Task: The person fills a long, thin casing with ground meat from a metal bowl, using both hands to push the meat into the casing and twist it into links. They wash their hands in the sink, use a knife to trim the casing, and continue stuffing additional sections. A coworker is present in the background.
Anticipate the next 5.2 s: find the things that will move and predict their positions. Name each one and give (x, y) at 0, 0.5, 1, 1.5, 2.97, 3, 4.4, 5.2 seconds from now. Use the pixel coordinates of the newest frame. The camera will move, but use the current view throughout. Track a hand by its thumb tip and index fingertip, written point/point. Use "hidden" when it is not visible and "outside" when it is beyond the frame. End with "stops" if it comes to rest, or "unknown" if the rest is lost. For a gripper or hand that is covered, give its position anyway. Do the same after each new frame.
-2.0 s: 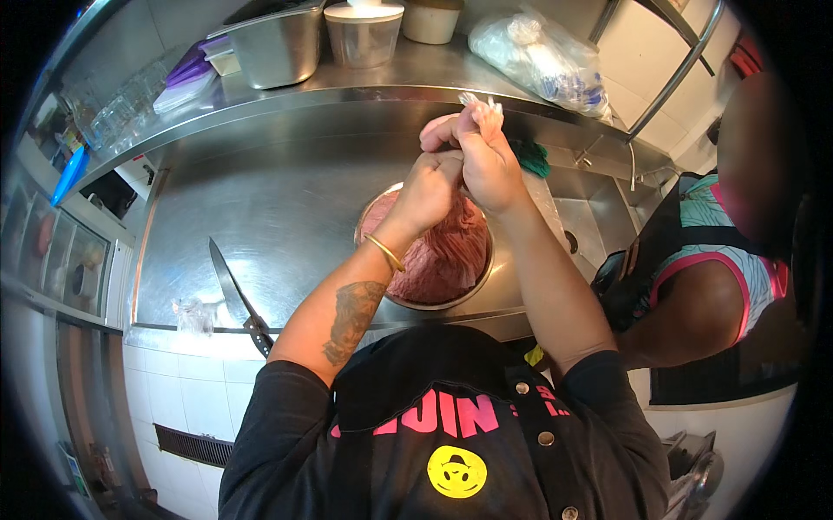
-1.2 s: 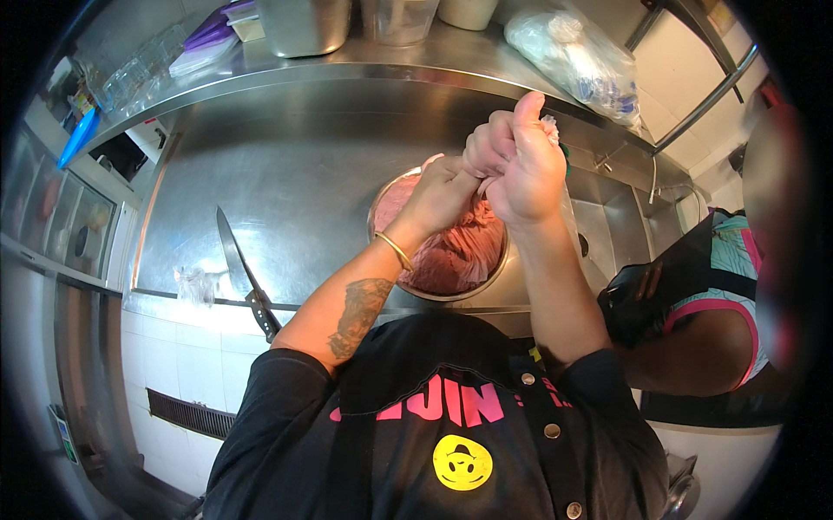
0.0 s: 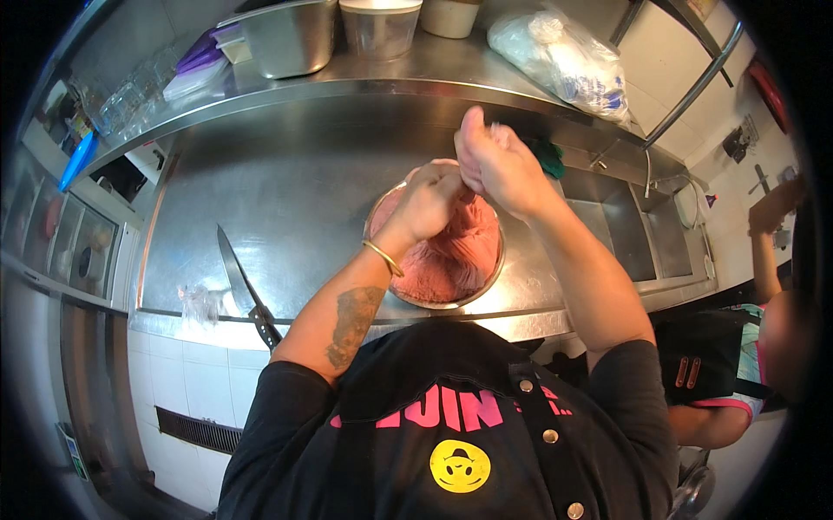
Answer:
clear plastic meat bag: (469, 198) (478, 203) (465, 195) (455, 186) (456, 186) (457, 180) (499, 212) (481, 182)
left hand: (458, 179)/(467, 193) (467, 193)/(483, 205) (453, 193)/(473, 191) (454, 161)/(471, 173) (470, 160)/(481, 169) (471, 155)/(478, 167) (557, 165)/(551, 211) (472, 178)/(491, 183)
right hand: (467, 107)/(480, 166) (476, 157)/(495, 207) (453, 125)/(493, 180) (471, 137)/(455, 132) (487, 131)/(475, 125) (489, 137)/(476, 118) (428, 199)/(419, 160) (483, 107)/(453, 157)

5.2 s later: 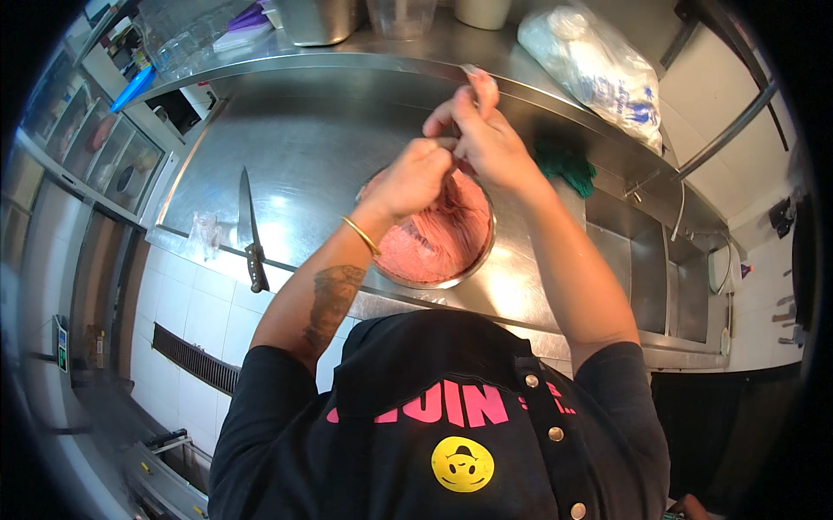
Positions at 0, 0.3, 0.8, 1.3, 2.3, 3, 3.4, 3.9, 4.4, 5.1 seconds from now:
clear plastic meat bag: (458, 162) (478, 191) (487, 208) (460, 200) (441, 162) (444, 177) (440, 156) (437, 162) (451, 162) (469, 175)
left hand: (451, 158)/(474, 168) (476, 192)/(483, 202) (484, 202)/(493, 223) (456, 192)/(470, 210) (433, 163)/(452, 170) (440, 174)/(460, 179) (440, 166)/(460, 170) (443, 112)/(454, 123) (477, 125)/(470, 155) (509, 144)/(511, 173)
right hand: (461, 85)/(436, 133) (504, 140)/(513, 196) (495, 215)/(518, 235) (456, 185)/(499, 221) (431, 102)/(417, 124) (446, 159)/(459, 196) (444, 103)/(447, 138) (419, 190)/(437, 155) (413, 166)/(412, 137) (408, 165)/(415, 127)

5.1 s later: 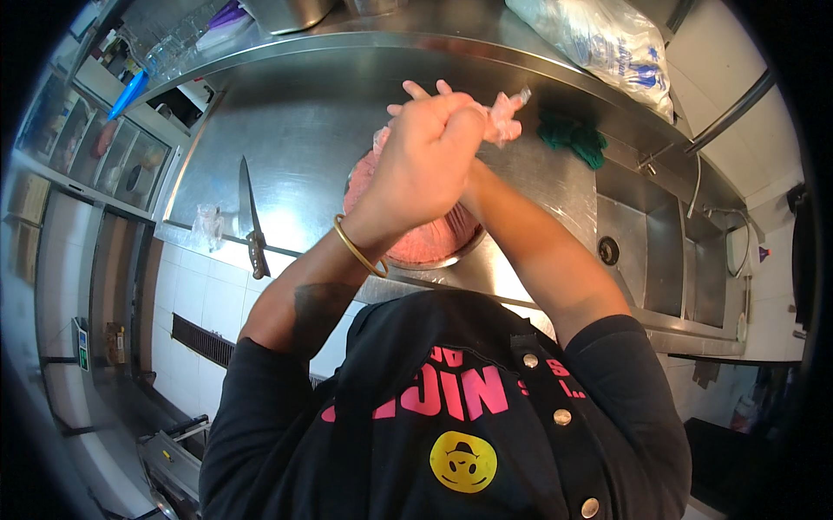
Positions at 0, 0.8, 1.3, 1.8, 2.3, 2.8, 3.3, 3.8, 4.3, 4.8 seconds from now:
clear plastic meat bag: (449, 149) (432, 134) (430, 142) (433, 164) (428, 162) (435, 129) (430, 137) (445, 158) (435, 131) (436, 120)
left hand: (476, 112)/(482, 144) (427, 127)/(439, 132) (429, 148)/(432, 169) (427, 158)/(433, 183) (428, 153)/(448, 171) (433, 156)/(453, 151) (425, 147)/(438, 153) (442, 165)/(456, 168) (435, 143)/(444, 137) (439, 83)/(434, 120)
right hand: (393, 143)/(397, 103) (423, 94)/(413, 106) (427, 110)/(448, 162) (422, 148)/(462, 194) (415, 139)/(455, 182) (429, 62)/(434, 112) (424, 98)/(422, 137) (429, 141)/(436, 181) (440, 87)/(434, 104) (407, 161)/(416, 137)

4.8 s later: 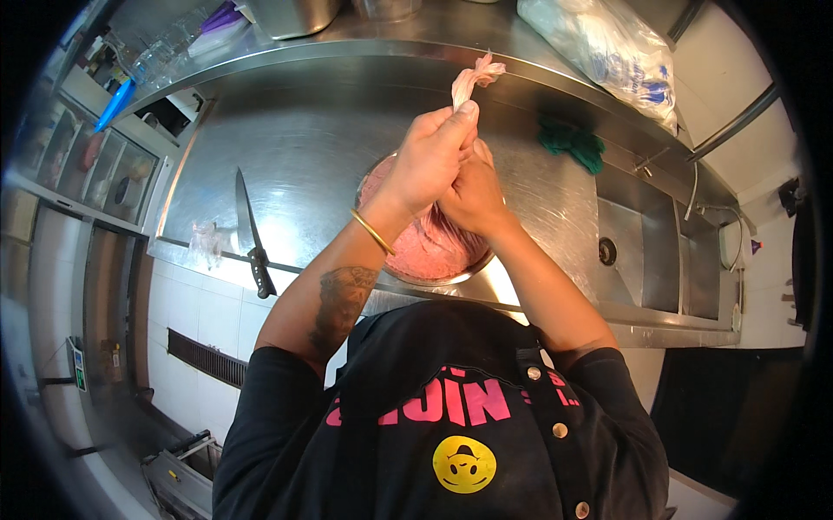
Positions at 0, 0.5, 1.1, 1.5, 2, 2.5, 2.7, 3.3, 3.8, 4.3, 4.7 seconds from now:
clear plastic meat bag: (458, 136) (464, 157) (479, 155) (465, 145) (449, 133) (454, 131) (461, 130) (453, 129) (456, 118) (444, 111) (440, 116)
left hand: (469, 101)/(462, 140) (498, 126)/(491, 166) (521, 126)/(508, 181) (522, 110)/(505, 183) (514, 102)/(495, 178) (540, 106)/(515, 186) (556, 115)/(528, 192) (573, 118)/(546, 184) (586, 116)/(555, 182) (591, 106)/(554, 183) (578, 85)/(535, 169)
right hand: (425, 177)/(432, 151) (416, 157)/(426, 112) (420, 159)/(420, 99) (407, 163)/(400, 121) (402, 158)/(396, 136) (405, 161)/(397, 134) (409, 161)/(404, 134) (410, 167)/(404, 144) (414, 166)/(404, 135) (419, 168)/(409, 144) (433, 173)/(410, 148)

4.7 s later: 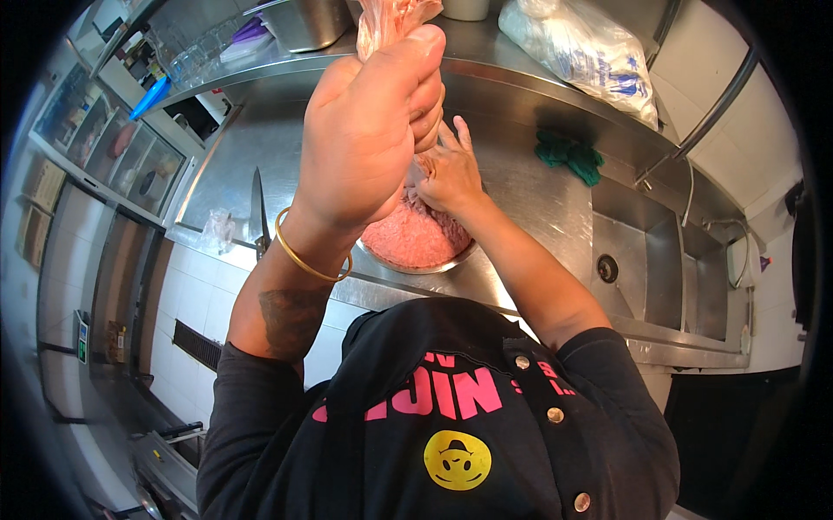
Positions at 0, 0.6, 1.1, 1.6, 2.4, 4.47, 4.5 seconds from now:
clear plastic meat bag: (401, 104) (391, 122) (384, 125) (314, 80) (306, 157) (526, 279) (526, 279)
left hand: (423, 35)/(405, 96) outside/(377, 40) outside/(264, 69) unknown
right hand: (417, 168)/(397, 145) (418, 167)/(408, 145) (421, 156)/(406, 137) (432, 174)/(428, 156) (559, 179)/(475, 163) (642, 263)/(622, 261) (644, 261)/(624, 260)

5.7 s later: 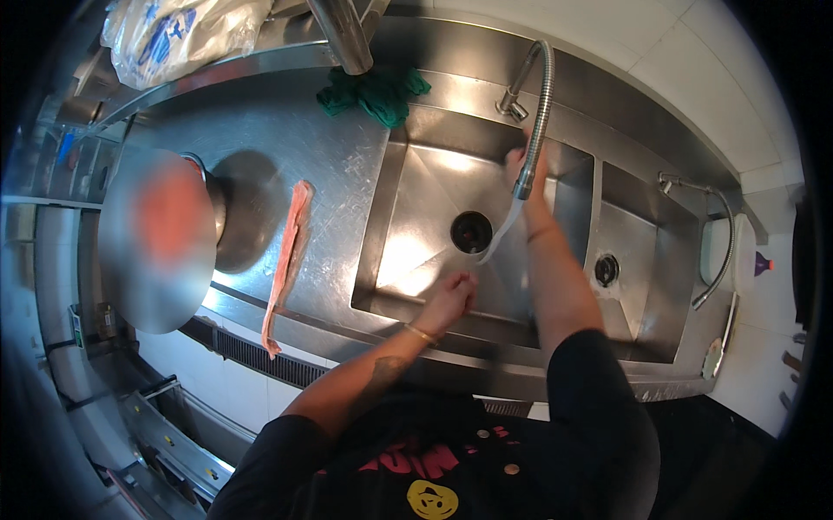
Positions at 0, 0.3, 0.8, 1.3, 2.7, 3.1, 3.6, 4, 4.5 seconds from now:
left hand: (475, 279)/(479, 281) (488, 255)/(487, 261) (478, 260)/(479, 266) (484, 255)/(488, 266) (483, 285)/(491, 276) (465, 274)/(467, 272) (433, 283)/(439, 274) (423, 295)/(437, 266) (435, 288)/(437, 257)
right hand: (517, 143)/(520, 135) (476, 254)/(481, 249) (461, 270)/(452, 274) (499, 257)/(461, 266) (479, 280)/(479, 284) (476, 280)/(475, 280) (491, 256)/(494, 261) (516, 138)/(521, 140) (532, 102)/(520, 107)

